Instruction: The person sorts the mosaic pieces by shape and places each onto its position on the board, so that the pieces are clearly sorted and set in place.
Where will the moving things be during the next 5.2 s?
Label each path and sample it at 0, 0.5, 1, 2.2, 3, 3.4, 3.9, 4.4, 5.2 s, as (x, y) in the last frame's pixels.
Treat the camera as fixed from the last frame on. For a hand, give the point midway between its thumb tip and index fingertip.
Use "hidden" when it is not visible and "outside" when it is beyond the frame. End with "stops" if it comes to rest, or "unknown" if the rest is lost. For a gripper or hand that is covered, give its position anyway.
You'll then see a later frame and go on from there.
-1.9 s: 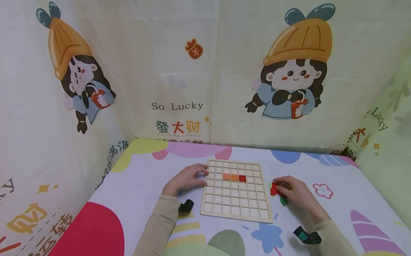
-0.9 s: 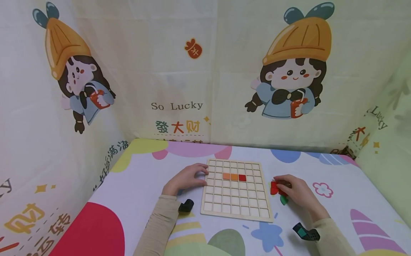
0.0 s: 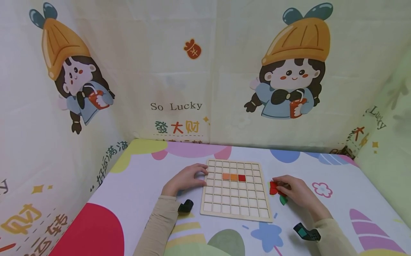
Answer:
red square tile: (273, 184) (273, 182) (272, 180) (273, 180) (264, 174) (257, 174) (253, 175) (251, 179) (250, 178)
right hand: (276, 185) (276, 184) (275, 183) (273, 183) (264, 176) (258, 175) (255, 176) (253, 179) (251, 180)

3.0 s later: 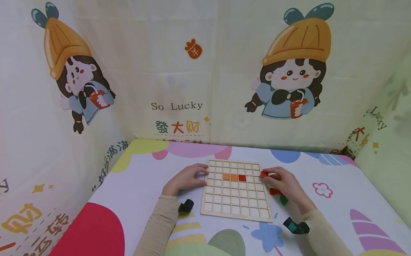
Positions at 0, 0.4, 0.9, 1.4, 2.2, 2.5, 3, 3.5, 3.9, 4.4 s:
red square tile: (264, 174) (258, 174) (254, 175) (251, 179) stops
right hand: (265, 176) (259, 175) (255, 176) (253, 179) (252, 180) (251, 180) (251, 180) (251, 180) (260, 179) (278, 187)

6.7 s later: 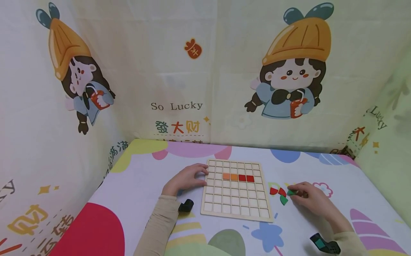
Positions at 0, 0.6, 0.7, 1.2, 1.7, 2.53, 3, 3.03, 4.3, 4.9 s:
green quarter-circle tile: (291, 193) (289, 191) (289, 191) (283, 185) (262, 179) (246, 178) (237, 180) (237, 180) (235, 183) (233, 179)
right hand: (291, 195) (292, 194) (292, 194) (285, 188) (264, 181) (248, 180) (238, 182) (237, 182) (236, 183) (232, 182)

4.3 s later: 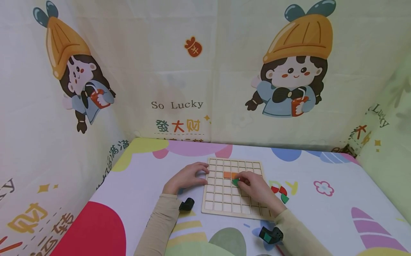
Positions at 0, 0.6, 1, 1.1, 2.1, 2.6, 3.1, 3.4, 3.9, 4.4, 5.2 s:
green quarter-circle tile: (236, 182) (234, 178) (232, 180) (232, 180) (228, 182) stops
right hand: (237, 182) (232, 181) (231, 182) (230, 182) (226, 185) (227, 185) (227, 185) (227, 184) (228, 184) (237, 182) (283, 190)

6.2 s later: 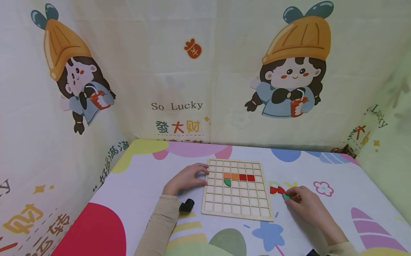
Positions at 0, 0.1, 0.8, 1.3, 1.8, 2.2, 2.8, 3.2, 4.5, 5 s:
green quarter-circle tile: (286, 196) (287, 196) (290, 193) (292, 191) (291, 192) (284, 184) (260, 176) (252, 174) (239, 179) (236, 183)
right hand: (288, 201) (289, 200) (292, 196) (294, 196) (294, 195) (286, 186) (262, 178) (254, 176) (240, 181) (238, 185)

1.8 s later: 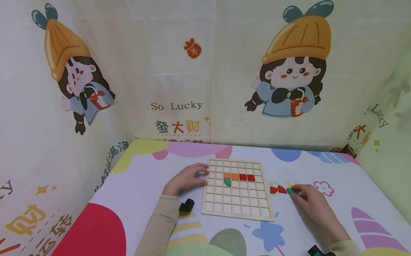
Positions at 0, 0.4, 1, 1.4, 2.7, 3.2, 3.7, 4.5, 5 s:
green quarter-circle tile: (291, 191) (284, 184) (260, 176) (252, 174) (239, 179) (236, 183) stops
right hand: (294, 195) (286, 186) (262, 178) (253, 176) (240, 181) (238, 184) stops

